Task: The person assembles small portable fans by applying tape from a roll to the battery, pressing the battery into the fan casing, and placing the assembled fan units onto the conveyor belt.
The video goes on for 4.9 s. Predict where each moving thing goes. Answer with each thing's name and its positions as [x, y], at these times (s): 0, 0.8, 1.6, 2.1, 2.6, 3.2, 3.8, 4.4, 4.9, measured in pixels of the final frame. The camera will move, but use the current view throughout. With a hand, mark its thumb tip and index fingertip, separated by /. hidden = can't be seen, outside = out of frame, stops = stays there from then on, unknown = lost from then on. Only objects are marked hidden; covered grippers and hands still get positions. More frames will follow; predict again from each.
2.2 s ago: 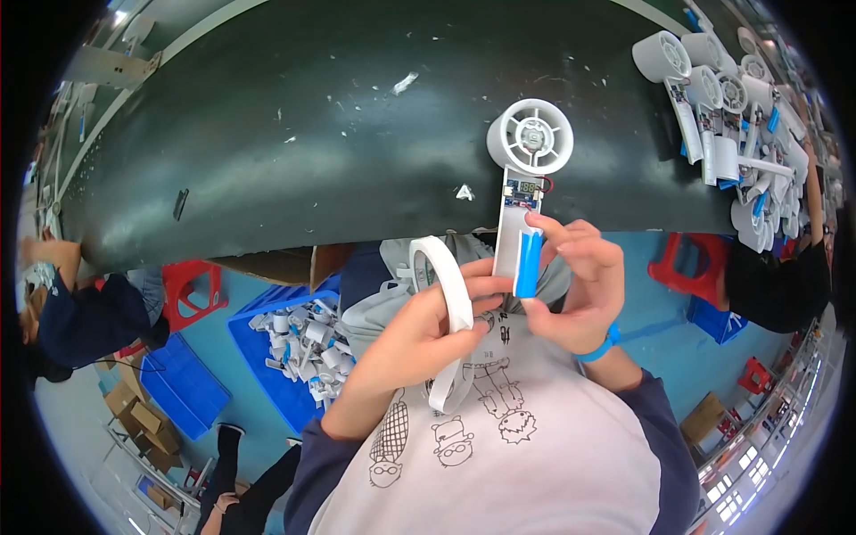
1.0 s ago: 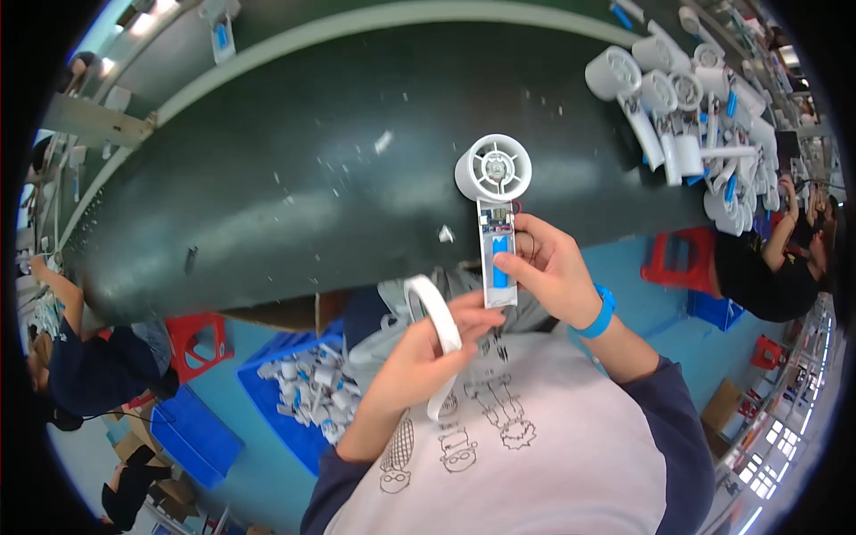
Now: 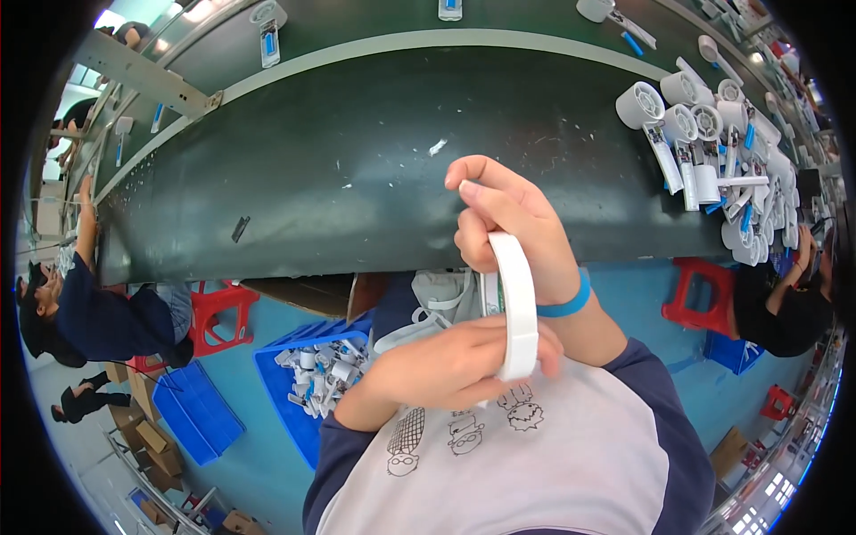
white tape roll: [510, 305] [459, 283] [427, 282] [469, 279] [463, 283] [463, 327] [470, 323] [465, 324] [461, 326]
white handheld fan casing: [613, 16] [590, 11] [520, 170] [500, 192] [499, 199] [505, 211] [504, 214] [504, 214] [494, 219]
blue cylindrical battery: [631, 43] hidden hidden [516, 228] [507, 239] [521, 237] [519, 262] [507, 255] [498, 259]
left hand: [527, 409]/[550, 372] [480, 337]/[496, 342] [450, 287]/[470, 286] [512, 311]/[517, 309] [515, 322]/[509, 317] [495, 349]/[501, 353] [502, 334]/[525, 308] [496, 333]/[520, 306] [490, 333]/[513, 308]
right hand: [469, 184]/[447, 184] [586, 21]/[596, 10] [562, 247]/[526, 218] [528, 284]/[524, 230] [522, 296]/[507, 246] [507, 283]/[534, 231] [543, 299]/[526, 254] [530, 290]/[512, 246] [524, 287]/[504, 249]

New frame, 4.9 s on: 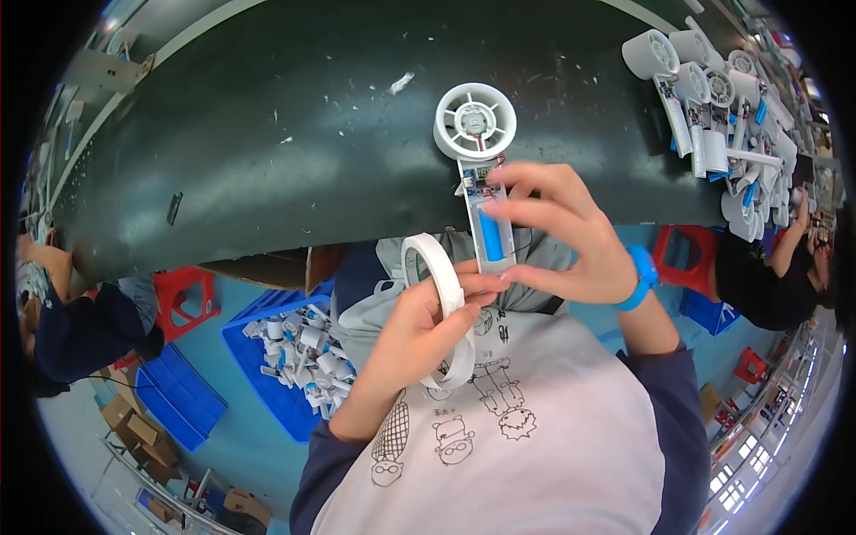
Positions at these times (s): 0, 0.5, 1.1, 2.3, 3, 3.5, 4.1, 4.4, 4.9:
white tape roll: [437, 305] [433, 305] [459, 286] [495, 260] [386, 214] [428, 130] [429, 203] [427, 196] [412, 231]
white handheld fan casing: [481, 174] [481, 164] outside outside stops
white handheld fan casing: outside outside outside outside [498, 81] [494, 133] [514, 150] [510, 165] [507, 168]
blue cylindrical battery: [491, 233] [488, 229] outside outside stops
blue cylindrical battery: hidden hidden outside outside [624, 20] [550, 131] [567, 196] [539, 238] [515, 212]
left hand: [474, 313]/[501, 281] [468, 308]/[499, 283] [507, 327]/[533, 316] [507, 365]/[506, 372] [445, 230]/[466, 202] [483, 154]/[506, 127] [486, 245]/[512, 196] [481, 244]/[511, 206] [462, 276]/[494, 239]
right hand: [516, 259]/[494, 213] [514, 244]/[485, 220] outside outside [503, 138]/[511, 117] [521, 171]/[517, 136] [548, 174]/[521, 177] [533, 212]/[524, 212] [508, 232]/[524, 209]

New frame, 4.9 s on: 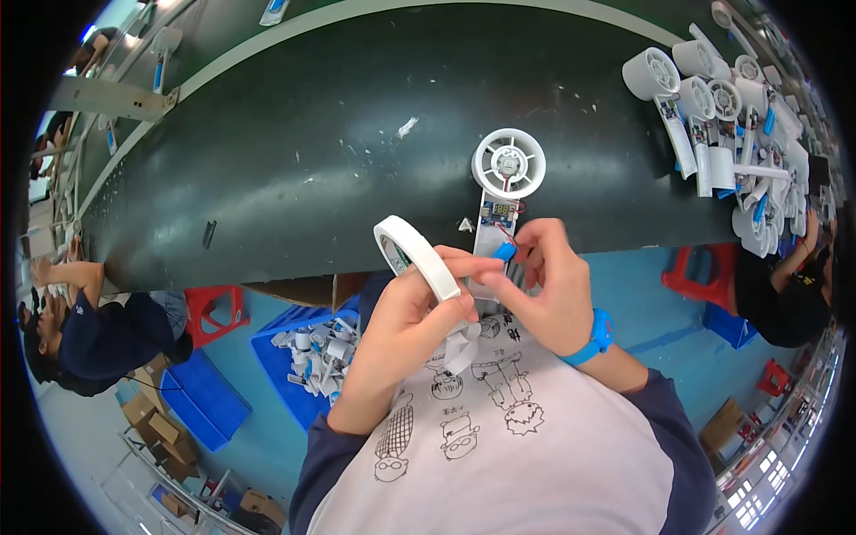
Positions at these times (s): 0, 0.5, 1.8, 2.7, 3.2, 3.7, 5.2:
white tape roll: [417, 267] [439, 255] [452, 284] [429, 314] [453, 314] [451, 312] [525, 325]
white handheld fan casing: [500, 210] [508, 207] [494, 212] [505, 217] [506, 226] [506, 227] [273, 15]
blue cylindrical battery: [502, 254] [519, 276] [499, 264] [539, 269] [508, 283] [510, 277] [275, 10]
left hand: [460, 307]/[491, 273] [482, 301]/[513, 269] [503, 335]/[508, 325] [470, 346]/[491, 317] [487, 345]/[516, 323] [485, 345]/[516, 320] [526, 406]/[544, 409]
right hand: [508, 264]/[522, 243] [528, 236]/[518, 231] [510, 324]/[518, 214] [535, 301]/[579, 242] [532, 309]/[527, 275] [511, 276]/[521, 218] [515, 196]/[480, 209]

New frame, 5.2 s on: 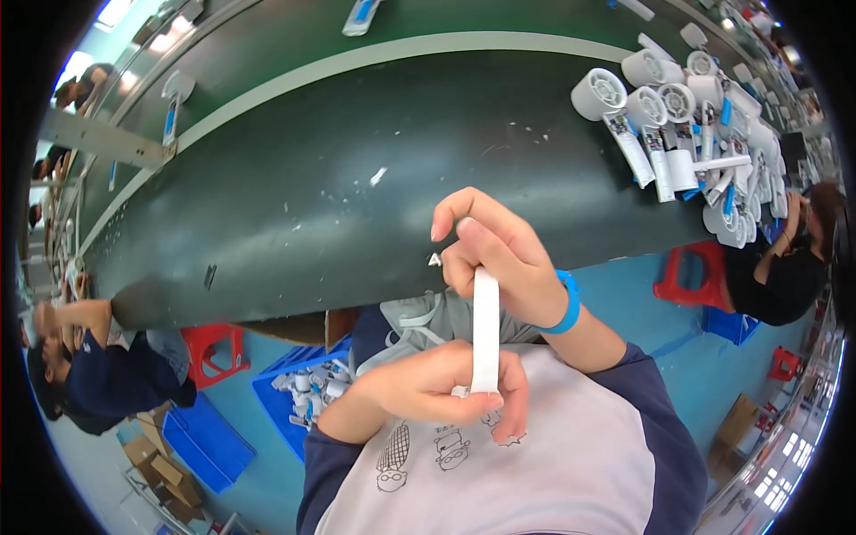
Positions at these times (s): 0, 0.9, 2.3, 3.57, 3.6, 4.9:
white tape roll: [484, 334] [459, 246] [433, 304] [446, 330] [447, 330] [425, 327]
white handheld fan casing: [614, 120] [509, 195] [493, 218] [498, 237] [500, 237] outside
blue cylindrical battery: hidden [551, 203] [493, 250] [507, 288] [509, 287] [430, 1]
left hand: [496, 410]/[515, 413] [502, 277]/[522, 240] [474, 348]/[480, 331] [488, 358]/[507, 318] [488, 358]/[508, 319] [469, 361]/[489, 348]
right hand: [464, 224]/[439, 239] [551, 214]/[536, 191] [515, 334]/[516, 255] [529, 329]/[532, 284] [530, 331]/[530, 286] outside

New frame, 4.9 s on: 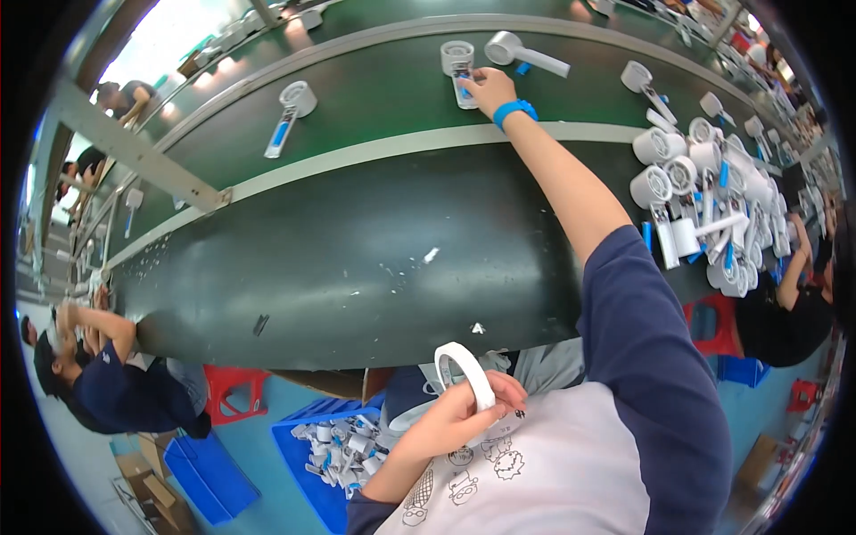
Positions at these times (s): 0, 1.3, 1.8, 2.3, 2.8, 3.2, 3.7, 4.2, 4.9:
white tape roll: [464, 381] [466, 340] [405, 346] [421, 293] [405, 303] [438, 361] [437, 364] [459, 367] [445, 355]
white handheld fan casing: [460, 72] [406, 77] stops
white handheld fan casing: [520, 53] [483, 52] [483, 202] [471, 274] [472, 284] [494, 281] [482, 298] [498, 300] [488, 304]
blue cylindrical battery: [463, 88] [400, 98] stops
blue cylindrical battery: [523, 68] [487, 69] [499, 122] [512, 200] [521, 299] [523, 340] [516, 330] [538, 333] [505, 353]
left hand: [502, 409]/[518, 398] [488, 399]/[493, 394] [435, 351]/[444, 328] [465, 312]/[469, 270] [443, 328]/[454, 290] [476, 397]/[487, 345] [473, 392]/[484, 359] [497, 389]/[507, 359] [473, 371]/[496, 341]
right hand: [458, 79]/[472, 75] [486, 67]/[499, 44] [508, 232]/[504, 217] [506, 292]/[503, 273] [506, 264]/[498, 260] [524, 292]/[512, 279] [530, 291]/[519, 280] [551, 289]/[542, 276] [529, 338]/[521, 302]

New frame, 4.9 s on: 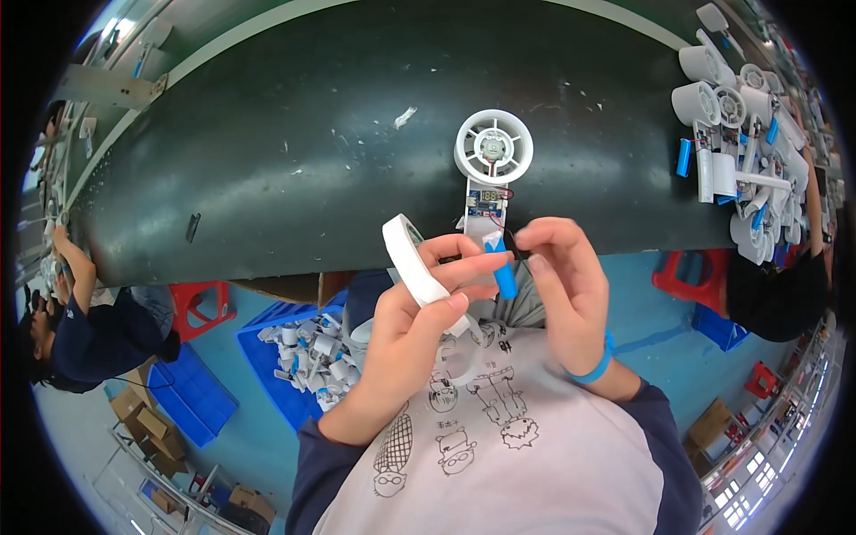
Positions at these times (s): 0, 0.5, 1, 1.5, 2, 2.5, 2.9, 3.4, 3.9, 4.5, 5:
white tape roll: [420, 270] [425, 293] [444, 299] [430, 313] [414, 324] [452, 312] [452, 314] [449, 315] [442, 316] [444, 315] [339, 306]
white handheld fan casing: [488, 199] [491, 201] [478, 211] [481, 225] [510, 210] [503, 214] [506, 214] [497, 213] [499, 232] [452, 178] outside
blue cylindrical battery: [502, 269] [507, 272] [488, 284] [479, 312] [508, 273] [522, 281] [505, 267] [505, 266] [495, 288] [471, 213] outside
left hand: [460, 298]/[497, 257] [463, 330]/[483, 321] [481, 357]/[502, 323] [470, 364]/[470, 329] [452, 371]/[468, 337] [485, 352]/[509, 292] [482, 356]/[514, 322] [479, 350]/[513, 307] [465, 347]/[500, 309] [472, 349]/[508, 321] [370, 320]/[377, 301]
right hand: [542, 258]/[537, 204] [517, 317]/[512, 228] [512, 318]/[489, 253] [499, 339]/[488, 279] [494, 302]/[547, 260] [531, 316]/[558, 233] [520, 299]/[515, 259] [504, 259]/[506, 227] [518, 299]/[504, 273] [467, 212]/[483, 129] [232, 118]/[226, 137]

